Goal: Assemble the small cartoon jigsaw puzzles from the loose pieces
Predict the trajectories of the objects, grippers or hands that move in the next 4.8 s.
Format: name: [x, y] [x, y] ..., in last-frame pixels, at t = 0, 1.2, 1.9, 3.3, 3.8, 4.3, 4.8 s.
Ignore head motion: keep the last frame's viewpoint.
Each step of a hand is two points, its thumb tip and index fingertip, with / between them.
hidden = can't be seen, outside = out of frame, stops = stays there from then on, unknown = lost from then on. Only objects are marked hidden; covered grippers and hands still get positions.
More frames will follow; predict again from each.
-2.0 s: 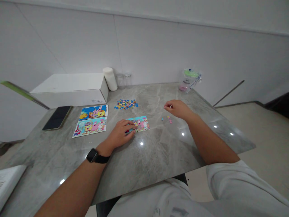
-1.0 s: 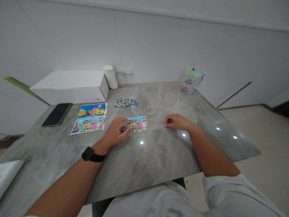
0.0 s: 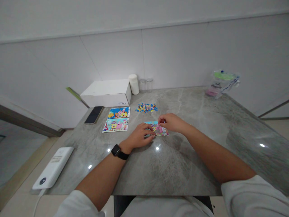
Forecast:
light blue puzzle piece: [184, 126] [184, 126] [184, 126] [184, 126] [176, 123] [167, 120] [165, 119]
left hand: [154, 137]/[157, 136] [155, 141]/[158, 138] [155, 141]/[158, 138] [153, 134]/[155, 133] [145, 124]/[145, 119] [147, 126]/[147, 121] [149, 128]/[151, 126]
right hand: [161, 125]/[159, 125] [161, 129]/[158, 129] [160, 130]/[158, 129] [189, 116]/[187, 116] [185, 129]/[183, 127] [167, 121]/[168, 119] [164, 120]/[165, 118]

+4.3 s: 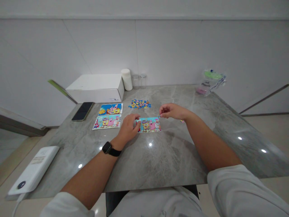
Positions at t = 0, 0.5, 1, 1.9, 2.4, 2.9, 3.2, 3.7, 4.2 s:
light blue puzzle piece: [159, 116] [158, 115] [150, 118] [148, 120] [148, 120] [149, 120] [148, 120] hidden hidden
left hand: [140, 122]/[140, 118] [141, 124]/[144, 122] [144, 129]/[147, 127] [145, 131]/[148, 129] [145, 131]/[148, 129] [145, 131]/[148, 129] [145, 131]/[147, 129] stops
right hand: [160, 117]/[161, 116] [157, 116]/[158, 115] [152, 119]/[150, 119] [151, 121]/[148, 121] [150, 121]/[149, 121] [150, 121]/[149, 122] [150, 121]/[149, 121] [173, 112]/[173, 112] [182, 124]/[183, 121]

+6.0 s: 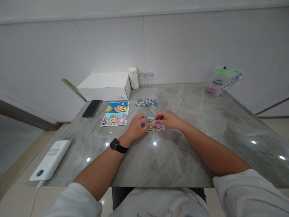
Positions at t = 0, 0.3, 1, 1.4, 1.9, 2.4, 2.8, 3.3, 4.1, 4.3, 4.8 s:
assembled turquoise cartoon jigsaw: [154, 124] [154, 124] [154, 124] [154, 124] [154, 124] [154, 124] [154, 124] [154, 124] [154, 124] [154, 124] [169, 123]
left hand: [149, 124]/[151, 123] [151, 129]/[152, 127] [151, 131]/[154, 131] [152, 130]/[154, 130] [152, 130]/[154, 131] [152, 130]/[154, 130] [151, 129]/[153, 127] [140, 118]/[140, 113] [143, 131]/[144, 120] [144, 131]/[144, 121] [159, 129]/[160, 121]
right hand: [156, 122]/[155, 122] [158, 125]/[155, 125] [157, 126]/[155, 126] [157, 126]/[155, 126] [156, 125]/[155, 126] [157, 125]/[156, 125] [157, 123]/[156, 123] [171, 116]/[169, 116] [164, 129]/[162, 122] [164, 130]/[162, 122] [180, 129]/[177, 122]

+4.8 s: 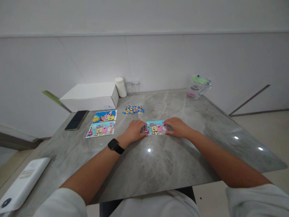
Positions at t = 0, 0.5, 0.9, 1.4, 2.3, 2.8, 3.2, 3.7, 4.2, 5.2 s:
assembled turquoise cartoon jigsaw: [156, 128] [172, 119] [169, 113] stops
turquoise cartoon reference card: [101, 130] [101, 130] [101, 130] [101, 130] [101, 130] [101, 130] [101, 130] [102, 129] [103, 129] [106, 122]
left hand: [147, 134]/[147, 126] [165, 124]/[164, 118] [164, 118]/[163, 113] [164, 117]/[163, 110] [161, 111]/[162, 106] [110, 112]/[110, 104] [102, 131]/[102, 127] [100, 137]/[102, 130] [99, 135]/[102, 130] [101, 128]/[101, 118]
right hand: [166, 133]/[163, 127] [181, 123]/[178, 118] [179, 116]/[175, 111] [176, 114]/[175, 111] [178, 111]/[178, 107] [173, 106]/[171, 103] [129, 119]/[127, 117] [115, 120]/[114, 118] stops

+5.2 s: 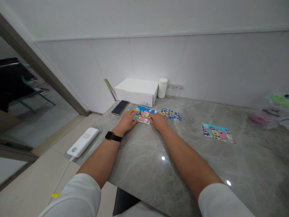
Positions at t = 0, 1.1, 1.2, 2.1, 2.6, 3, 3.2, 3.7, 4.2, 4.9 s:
turquoise cartoon reference card: [143, 117] [143, 112] stops
dark blue cartoon reference card: [146, 111] [139, 126] [139, 128] [140, 122] stops
pile of blue and yellow puzzle pieces: [171, 115] [171, 115] [171, 115] [171, 115] [171, 115] [171, 115] [171, 115] [170, 114] [174, 120] [173, 121]
right hand: [150, 119]/[149, 116] [148, 119]/[148, 117] [148, 119]/[148, 116] [147, 120]/[148, 117] [147, 120]/[148, 116] [153, 114]/[152, 111] [169, 109]/[167, 107] [173, 119]/[169, 113] [183, 126]/[176, 121] [178, 122]/[172, 120]

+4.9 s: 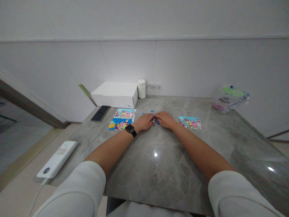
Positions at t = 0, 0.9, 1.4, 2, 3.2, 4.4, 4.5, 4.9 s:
dark blue puzzle piece: hidden hidden hidden hidden [159, 128] [153, 138] [153, 135] [152, 132]
left hand: [152, 122]/[155, 117] [154, 122]/[155, 116] [144, 112]/[145, 109] [145, 129]/[147, 129] [146, 130]/[150, 130] [147, 131]/[150, 131] [148, 132]/[149, 133] [151, 135]/[150, 136]
right hand: [158, 119]/[154, 118] [163, 127]/[156, 124] [168, 124]/[163, 123] [169, 122]/[166, 123] [160, 130]/[159, 128] [155, 139]/[153, 138] [154, 135]/[154, 135] [152, 132]/[154, 131]

